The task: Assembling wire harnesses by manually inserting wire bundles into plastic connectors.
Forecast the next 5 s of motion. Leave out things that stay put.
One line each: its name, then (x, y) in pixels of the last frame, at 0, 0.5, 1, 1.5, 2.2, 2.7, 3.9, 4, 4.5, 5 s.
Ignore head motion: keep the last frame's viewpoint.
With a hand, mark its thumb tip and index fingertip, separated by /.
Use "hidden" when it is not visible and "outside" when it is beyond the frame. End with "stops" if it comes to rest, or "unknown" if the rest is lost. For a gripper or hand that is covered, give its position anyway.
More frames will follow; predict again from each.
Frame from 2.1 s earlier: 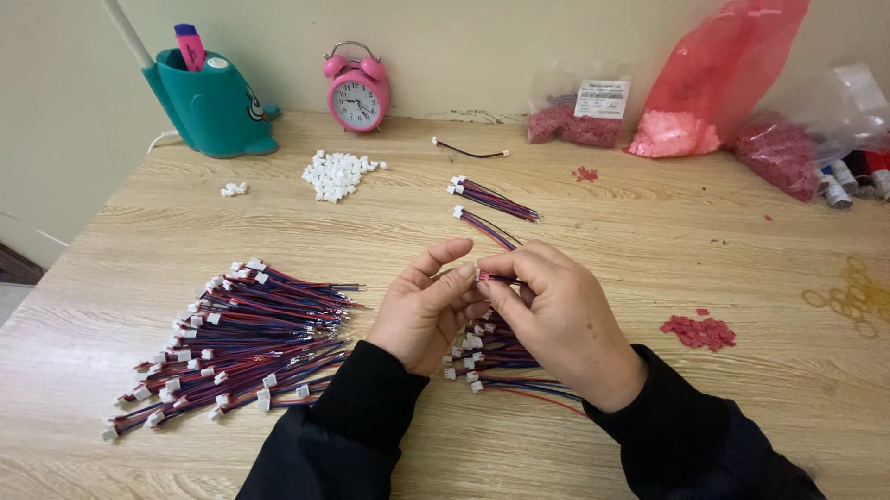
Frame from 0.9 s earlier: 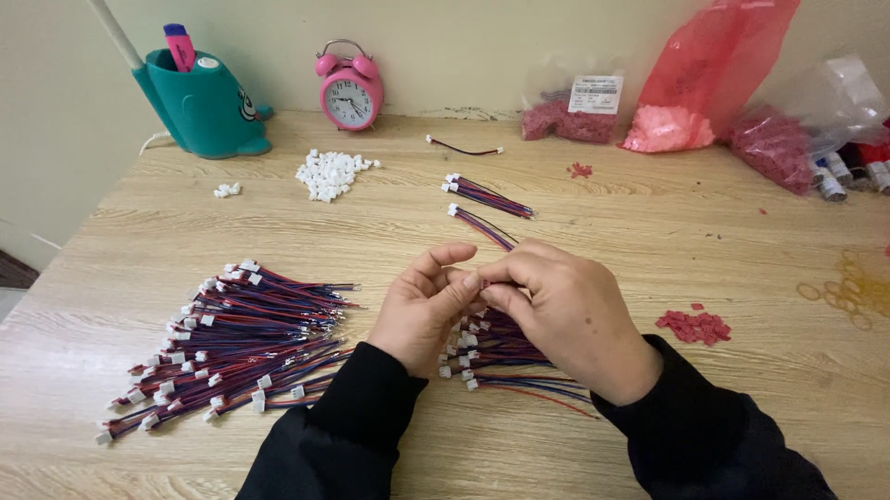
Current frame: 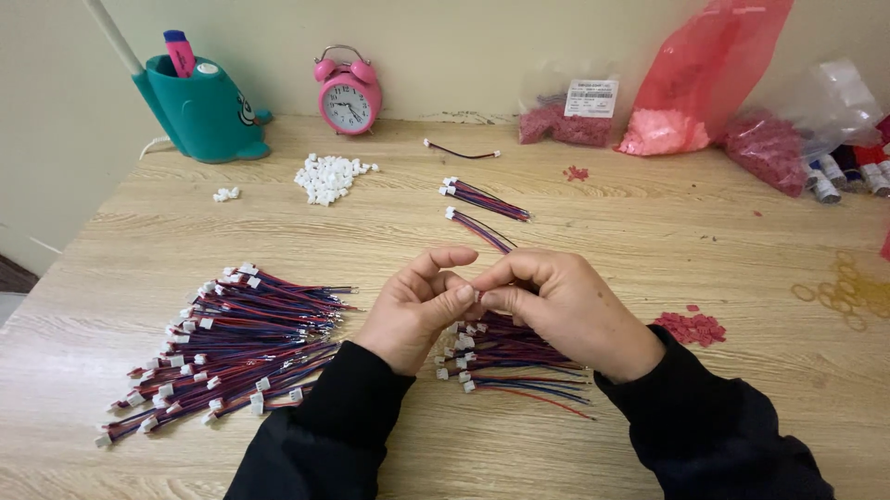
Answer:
wire harness with white connector: (481, 225) (481, 225) (481, 225) (489, 225) (461, 214) (479, 255) (478, 275) (478, 275) (501, 281) (503, 288)
wire harness with white connector: (478, 229) (478, 229) (478, 229) (496, 232) (476, 260) stops
left hand: (472, 289)/(470, 259) (480, 286)/(479, 254) (447, 220)/(462, 199) (446, 241)/(448, 231) (436, 227)/(438, 218) (456, 269)/(458, 260) (463, 274)/(466, 264) (462, 274)/(467, 264) (468, 279)/(468, 256) (469, 283)/(469, 256)
right hand: (480, 292)/(473, 289) (478, 288)/(472, 283) (668, 276)/(661, 272) (654, 318)/(648, 319) (656, 273)/(657, 281) (495, 274)/(483, 260) (488, 289)/(482, 269) (489, 286)/(482, 266) (480, 281)/(475, 276) (478, 285)/(470, 275)

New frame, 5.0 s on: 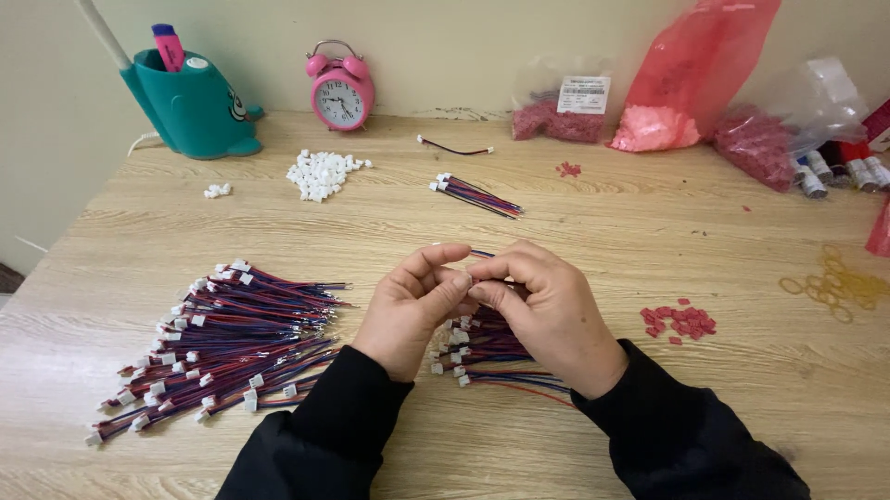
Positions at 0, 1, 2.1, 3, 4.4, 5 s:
wire harness with white connector: (480, 253) (480, 253) (480, 253) (484, 246) (492, 265) (458, 264)
left hand: (465, 278)/(464, 252) (476, 292)/(472, 245) (491, 297)/(496, 251) (429, 239)/(440, 216) (445, 267)/(444, 256) (442, 266)/(445, 253)
right hand: (474, 280)/(465, 270) (477, 296)/(475, 287) (480, 297)/(477, 289) (581, 486)/(548, 487) (650, 276)/(642, 269) (478, 265)/(474, 254)

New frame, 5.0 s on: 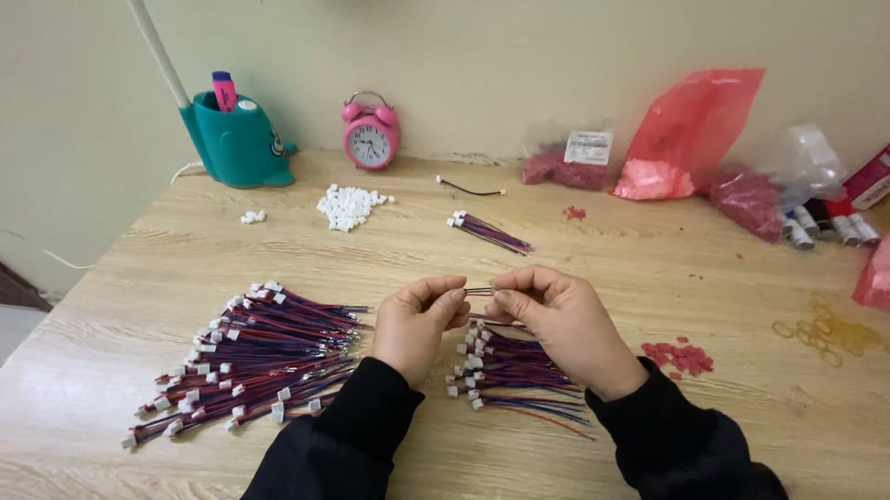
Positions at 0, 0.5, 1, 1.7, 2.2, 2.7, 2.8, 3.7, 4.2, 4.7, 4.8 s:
wire harness with white connector: (483, 290) (506, 296) (506, 305) (507, 308) (504, 316) (502, 319) (503, 319) (500, 325) (500, 320) stops
small red plastic clip: (495, 292) (493, 296) (487, 304) (488, 312) (489, 318) (489, 323) hidden hidden hidden hidden hidden
left hand: (460, 295)/(462, 283) (469, 299)/(467, 282) (471, 304)/(469, 282) (476, 306)/(471, 275) (482, 316)/(477, 275) (483, 321)/(481, 278) (485, 323)/(483, 280) (485, 317)/(484, 284) (486, 314)/(487, 288) (442, 230)/(451, 204) (441, 230)/(464, 199)
right hand: (496, 294)/(492, 284) (488, 299)/(486, 289) (483, 304)/(478, 298) (480, 308)/(476, 297) (484, 315)/(477, 306) (483, 322)/(478, 312) (481, 324)/(477, 315) (496, 325)/(488, 321) (490, 324)/(486, 316) (518, 320)/(513, 323) (543, 316)/(536, 316)

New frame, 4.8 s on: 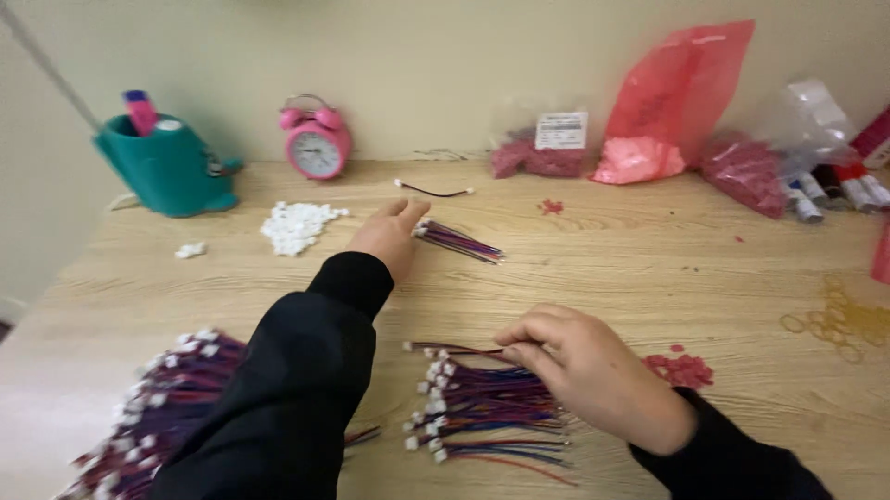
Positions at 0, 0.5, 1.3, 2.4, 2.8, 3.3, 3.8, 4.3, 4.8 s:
wire harness with white connector: (458, 246) (473, 288) (462, 297) (486, 294) (454, 290) (462, 337) (448, 330) (451, 349) (454, 361)
wire harness with white connector: (460, 242) (471, 282) (457, 283) stops
wire harness with white connector: (463, 237) (476, 279) (463, 277) stops
wire harness with white connector: (462, 240) (477, 282) (465, 279) stops
left hand: (402, 243)/(425, 205) (426, 284)/(449, 267) (416, 291)/(414, 281) (410, 298)/(410, 286) (399, 312)/(399, 294) (405, 334)/(411, 324) (406, 336)/(416, 316) (421, 349)/(418, 322) (426, 353)/(425, 325)
right hand: (508, 349)/(501, 347) (656, 370)/(644, 365) (648, 380)/(651, 378) (683, 410)/(680, 398) (660, 395)/(663, 385) (673, 379)/(676, 375) (492, 349)/(491, 325) (441, 355)/(432, 345) (426, 369)/(420, 355)

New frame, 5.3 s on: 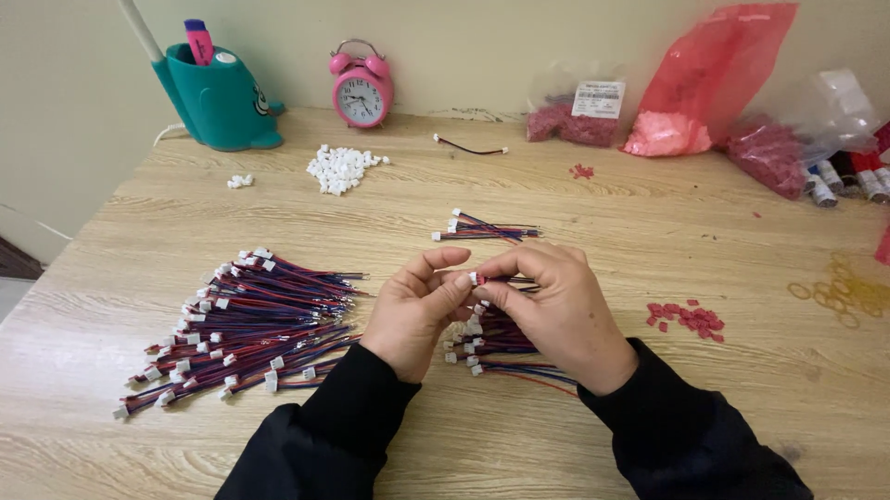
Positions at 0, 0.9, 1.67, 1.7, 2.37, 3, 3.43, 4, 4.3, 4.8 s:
wire harness with white connector: (505, 281) (497, 292) (505, 281) (504, 282) (502, 317) (508, 302) (501, 299) (497, 297) (496, 301) (493, 307)
small red plastic clip: (481, 279) hidden hidden hidden (492, 319) (483, 297) (478, 294) (475, 293) (478, 299) (477, 308)
left hand: (466, 279)/(464, 257) (478, 293)/(477, 259) (477, 287)/(469, 241) (475, 287)/(467, 242) (482, 323)/(484, 271) (467, 296)/(469, 248) (462, 295)/(464, 249) (457, 293)/(455, 257) (466, 299)/(459, 258) (467, 313)/(461, 270)
right hand: (473, 285)/(474, 274) (482, 297)/(479, 285) (489, 289)/(487, 279) (488, 289)/(486, 278) (492, 318)/(484, 314) (479, 309)/(470, 292) (477, 305)/(470, 288) (474, 304)/(468, 290) (480, 305)/(470, 295) (478, 318)/(466, 309)

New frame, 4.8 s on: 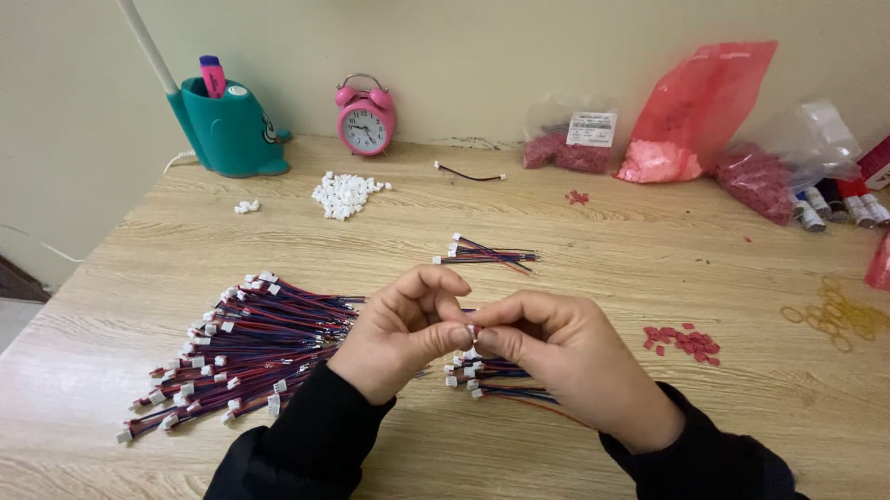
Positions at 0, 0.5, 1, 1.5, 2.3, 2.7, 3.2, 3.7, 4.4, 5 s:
wire harness with white connector: (492, 329) (498, 340) (500, 312) (500, 312) (500, 312) (500, 312) hidden hidden hidden hidden
wire harness with white connector: (484, 260) (484, 260) (484, 260) (492, 251) (462, 282) (468, 269) (471, 276) (499, 293) stops
left hand: (467, 335)/(461, 293) (484, 352)/(494, 303) (433, 264)/(433, 242) (435, 264)/(425, 256) (432, 269)/(432, 262) (438, 271)/(436, 259) (454, 282)/(455, 272) (466, 293)/(462, 276) (468, 300)/(464, 276) (481, 307)/(475, 268)
right hand: (478, 340)/(467, 331) (484, 349)/(484, 346) (568, 306)/(557, 296) (663, 353)/(660, 342) (664, 307)/(666, 312) (561, 285)/(551, 267) (486, 293)/(483, 272) (479, 300)/(472, 293) (482, 301)/(469, 293) (483, 307)/(476, 297)

